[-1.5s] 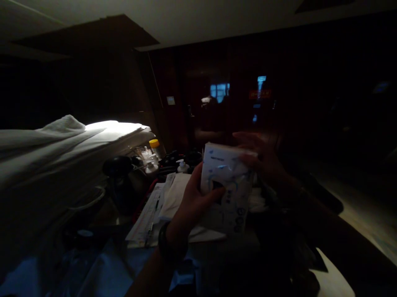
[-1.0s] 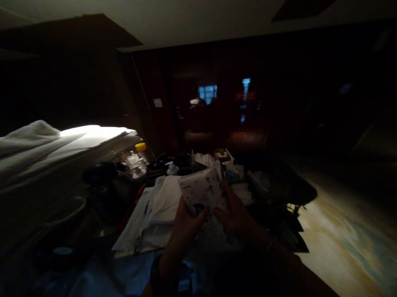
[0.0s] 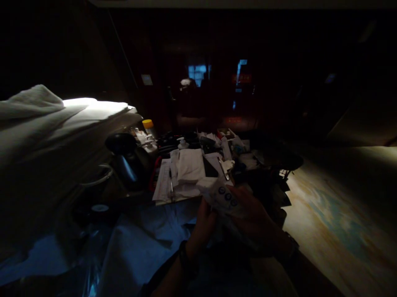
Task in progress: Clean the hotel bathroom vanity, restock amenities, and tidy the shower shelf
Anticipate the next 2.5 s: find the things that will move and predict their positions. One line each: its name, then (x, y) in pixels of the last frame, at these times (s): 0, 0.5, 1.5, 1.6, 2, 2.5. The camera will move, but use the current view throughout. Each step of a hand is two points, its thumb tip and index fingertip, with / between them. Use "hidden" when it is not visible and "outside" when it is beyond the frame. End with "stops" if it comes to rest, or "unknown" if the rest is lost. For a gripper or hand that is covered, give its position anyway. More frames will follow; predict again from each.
white printed plastic package: (226, 206) (223, 242) (212, 255) (212, 258) (209, 265) (208, 264)
left hand: (219, 208)/(218, 194) (205, 251)/(208, 225) (209, 261)/(201, 236) (208, 263)/(200, 237) (205, 265)/(199, 236) (205, 262)/(197, 239)
right hand: (234, 214)/(228, 188) (228, 215)/(221, 207) (214, 266)/(215, 258) (215, 266)/(214, 261) (208, 265)/(214, 268) (213, 258)/(217, 257)

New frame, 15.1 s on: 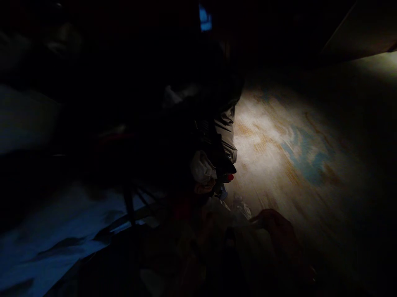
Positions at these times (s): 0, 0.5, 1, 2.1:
white printed plastic package: (233, 227) outside hidden hidden

